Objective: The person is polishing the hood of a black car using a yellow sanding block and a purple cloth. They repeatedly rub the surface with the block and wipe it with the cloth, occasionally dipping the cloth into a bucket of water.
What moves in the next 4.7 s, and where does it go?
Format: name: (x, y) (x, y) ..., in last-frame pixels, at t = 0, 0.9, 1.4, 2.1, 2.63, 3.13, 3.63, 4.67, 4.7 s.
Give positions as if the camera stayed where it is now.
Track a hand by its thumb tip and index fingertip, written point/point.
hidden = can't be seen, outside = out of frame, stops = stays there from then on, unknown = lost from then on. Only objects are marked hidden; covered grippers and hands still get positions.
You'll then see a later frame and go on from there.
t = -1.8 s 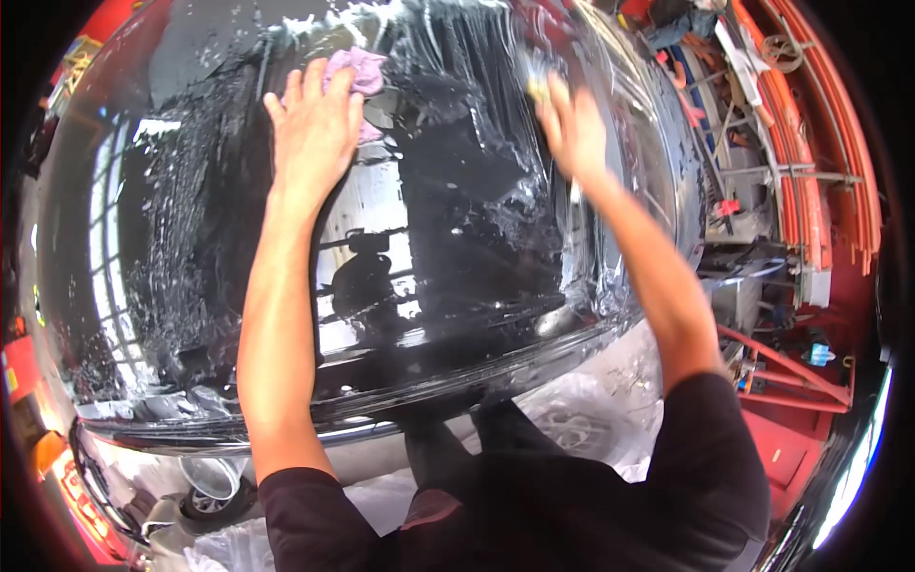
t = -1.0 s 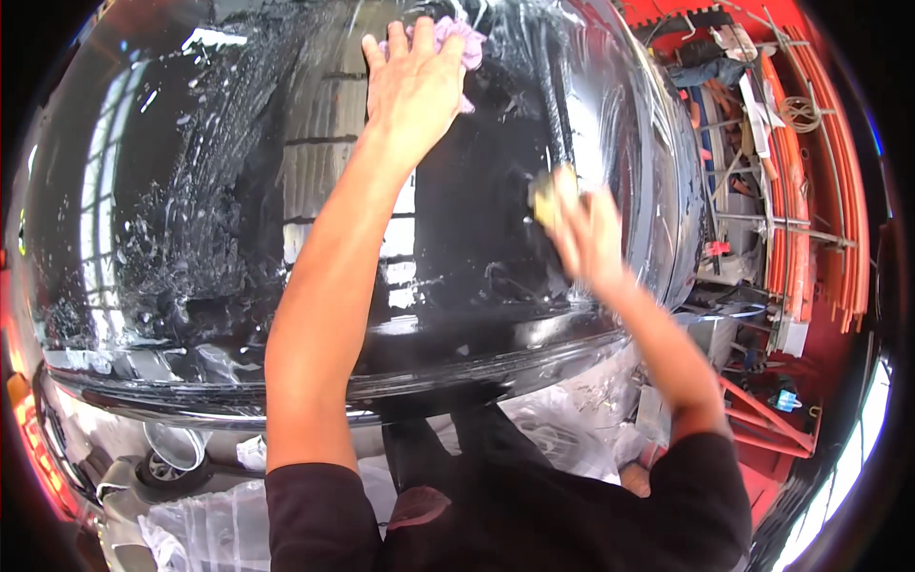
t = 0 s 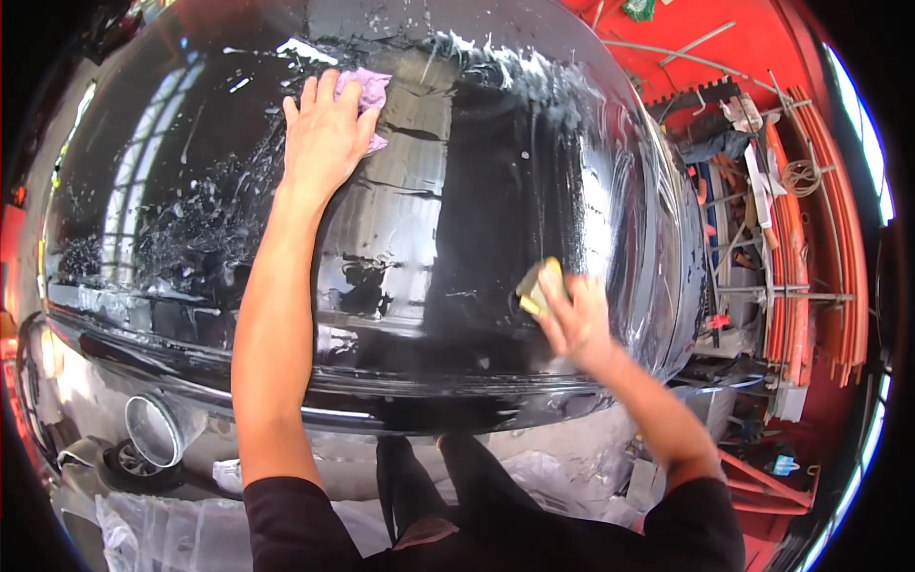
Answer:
purple cloth: (363, 94) (362, 98) (361, 96) (371, 96) (371, 96) (371, 95) (377, 96) (326, 201) (309, 217)
yellow sanding block: (540, 287) (506, 166) (512, 131) (550, 212) (538, 199) (514, 280) (509, 286) (547, 283) (538, 240)
left hand: (369, 106)/(353, 80) (361, 114)/(355, 80) (362, 115)/(359, 84) (367, 116)/(365, 88) (369, 111)/(370, 84) (365, 102)/(366, 78) (369, 101)/(373, 77) (316, 226)/(305, 189) (309, 256)/(297, 218)
right hand: (540, 313)/(540, 271) (510, 192)/(515, 146) (518, 153)/(523, 114) (555, 230)/(553, 190) (542, 219)/(537, 179) (517, 283)/(505, 246) (503, 287)/(491, 247) (542, 282)/(526, 253) (545, 264)/(527, 236)

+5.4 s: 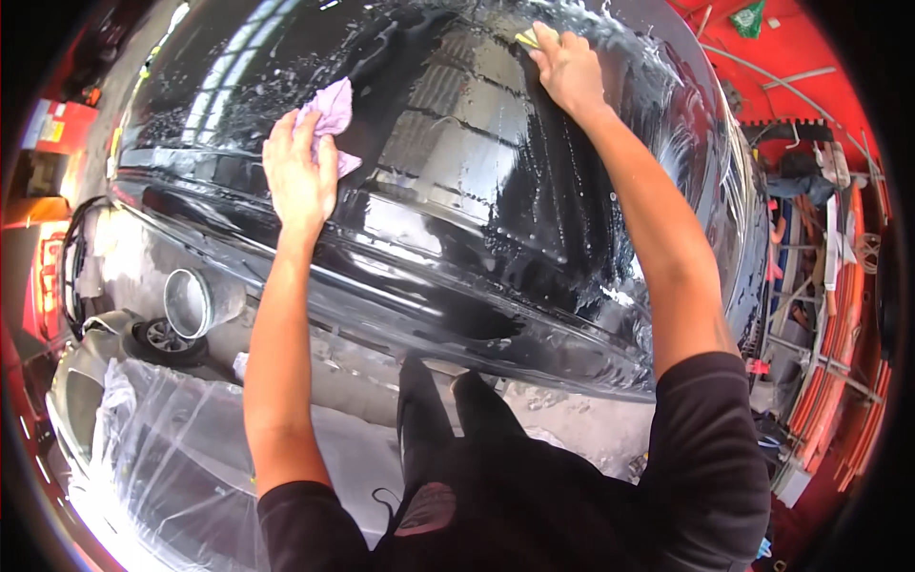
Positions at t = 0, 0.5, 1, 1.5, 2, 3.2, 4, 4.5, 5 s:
purple cloth: (329, 116) (314, 118) (295, 110) (259, 117) (253, 121) (250, 128) (242, 136) (237, 137) (234, 141)
yellow sanding block: (532, 39) (417, 135) (331, 130) (293, 144) (350, 126) (392, 72) (485, 130) (525, 172) (558, 205)
left hand: (325, 137)/(314, 113) (314, 135)/(298, 116) (292, 124)/(281, 110) (243, 128)/(239, 114) (255, 128)/(247, 119) (261, 138)/(245, 130) (253, 147)/(230, 136) (251, 153)/(231, 141) (242, 149)/(222, 141)
right hand: (535, 58)/(533, 28) (435, 150)/(403, 123) (331, 154)/(302, 133) (311, 155)/(271, 141) (370, 134)/(330, 116) (410, 86)/(392, 52) (508, 147)/(474, 115) (541, 193)/(520, 155) (570, 224)/(554, 189)

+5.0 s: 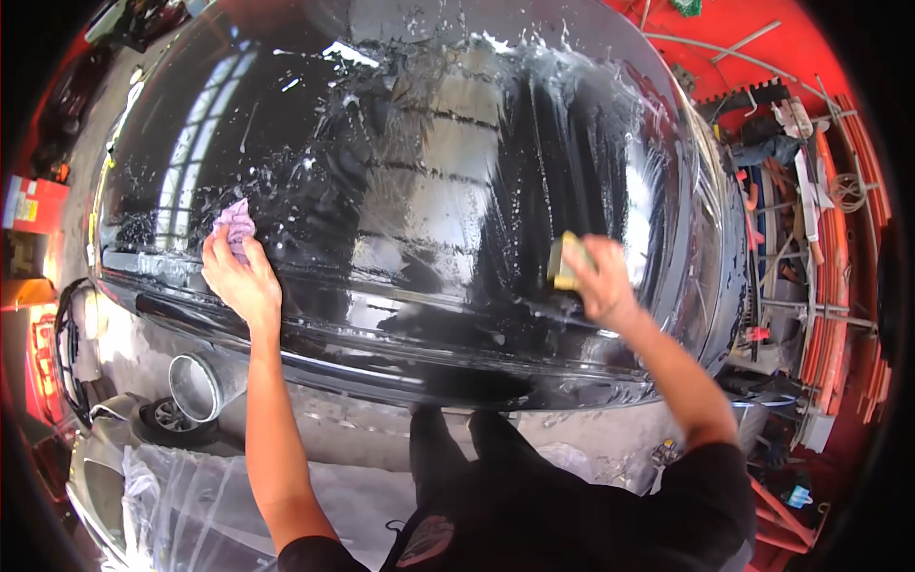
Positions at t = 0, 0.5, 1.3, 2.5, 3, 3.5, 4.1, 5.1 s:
purple cloth: (236, 225) (237, 224) (249, 209) (431, 117) (625, 201) (549, 54) (539, 60) (673, 131)
yellow sanding block: (568, 262) (552, 252) (584, 70) (640, 310) (644, 312) (639, 320) stops
left hand: (246, 234)/(222, 225) (246, 236)/(223, 226) (258, 223)/(237, 211) (447, 141)/(443, 111) (608, 209)/(618, 198) (545, 77)/(545, 55) (518, 67)/(526, 43) (654, 134)/(658, 125)
right hand: (579, 276)/(563, 248) (562, 272)/(547, 240) (587, 86)/(588, 63) (632, 321)/(652, 301) (634, 326)/(656, 305) (628, 335)/(649, 311) stops

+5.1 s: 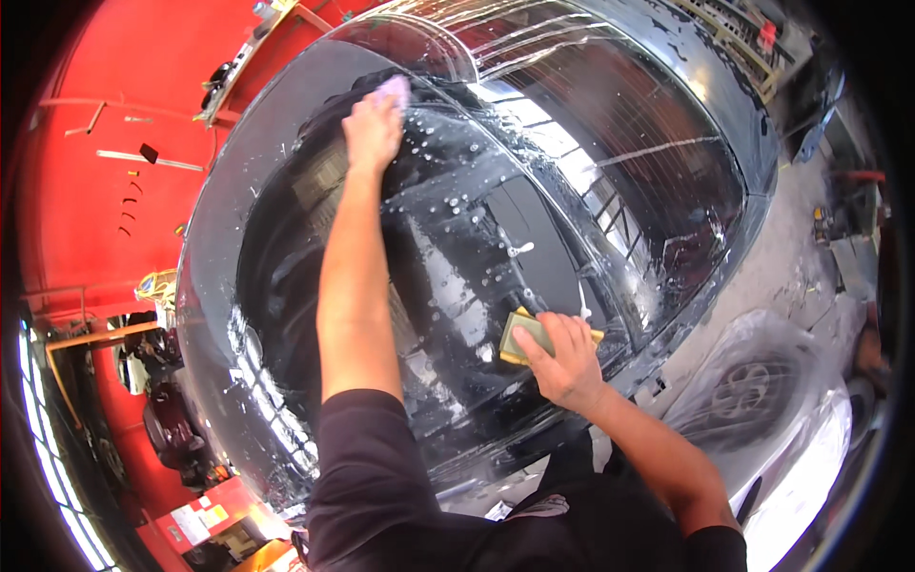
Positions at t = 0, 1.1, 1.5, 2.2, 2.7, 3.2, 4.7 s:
purple cloth: (392, 94) (378, 346) (636, 273) (315, 415) (335, 459) stops
yellow sanding block: (529, 339) (747, 390) (739, 390) (723, 383) (543, 469) (466, 512) (403, 551)
left hand: (396, 113)/(393, 98) (401, 367)/(377, 347) (624, 291)/(625, 259) (333, 428)/(313, 416) (529, 491)/(526, 456) (452, 520)/(452, 498) (405, 553)/(393, 542)
right hand: (538, 355)/(519, 328) (745, 398)/(754, 378) (740, 398)/(746, 376) (719, 396)/(725, 373) (548, 485)/(551, 450) (472, 519)/(453, 488) (420, 558)/(393, 554)

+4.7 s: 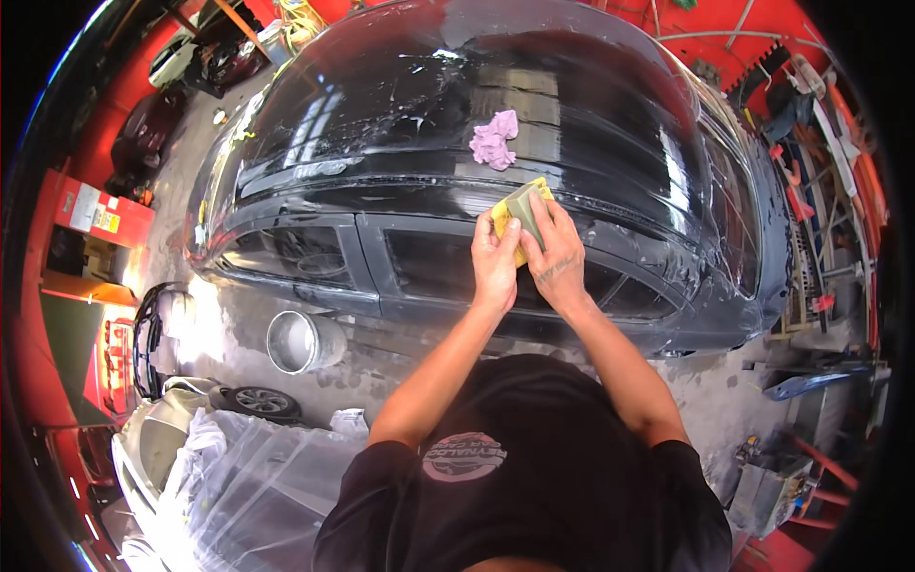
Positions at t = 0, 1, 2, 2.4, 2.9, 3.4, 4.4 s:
purple cloth: (495, 140) (495, 140) (514, 137) (502, 129) (496, 134) (550, 139) (557, 145)
yellow sanding block: (522, 214) (457, 212) (368, 157) (373, 139) (434, 131) (418, 145) (418, 155)
left hand: (513, 222)/(509, 208) (445, 205)/(450, 200) (370, 173)/(358, 145) (372, 151)/(373, 127) (432, 144)/(439, 125) (407, 154)/(423, 139) (404, 165)/(425, 149)
right hand: (525, 235)/(536, 196) (475, 236)/(478, 203) (501, 153)/(514, 125) (487, 152)/(495, 132) (481, 158)/(488, 136) (533, 157)/(544, 140) (545, 161)/(556, 146)

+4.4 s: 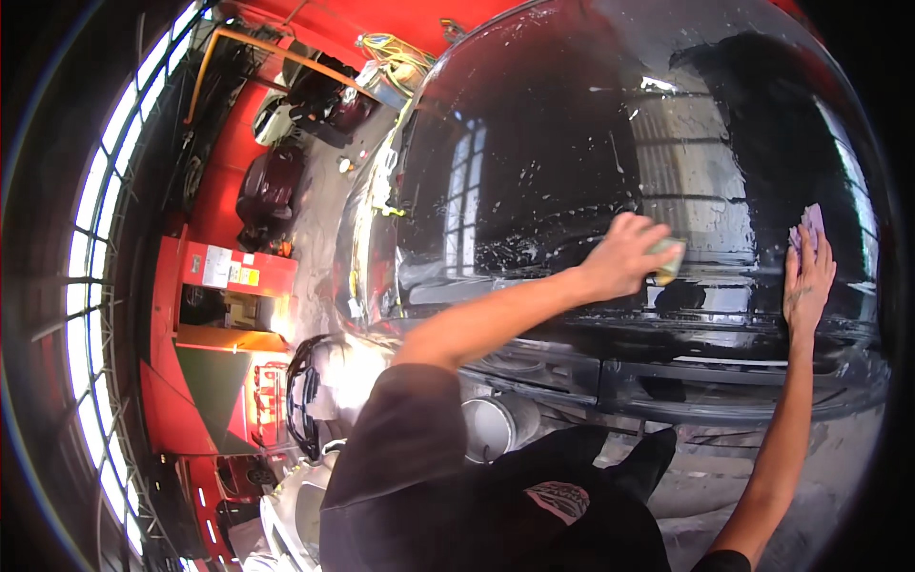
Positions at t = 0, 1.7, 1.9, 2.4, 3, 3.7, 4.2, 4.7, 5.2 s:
purple cloth: (809, 229) (827, 262) (832, 269) (840, 278) (835, 270) (824, 252) stops
yellow sanding block: (665, 257) (750, 252) (652, 254) (700, 254) (679, 241) (674, 105) (649, 98) (636, 97) (636, 115)
left hand: (644, 269)/(678, 252) (722, 248)/(749, 242) (632, 260)/(660, 250) (675, 255)/(709, 252) (663, 233)/(692, 219) (669, 125)/(674, 106) (648, 119)/(653, 102) (630, 117)/(635, 99) (633, 138)/(643, 116)
right hand: (798, 251)/(805, 228) (798, 269)/(809, 247) (802, 276)/(813, 255) (806, 278)/(818, 259) (805, 279)/(817, 259) (797, 270)/(808, 249) stops

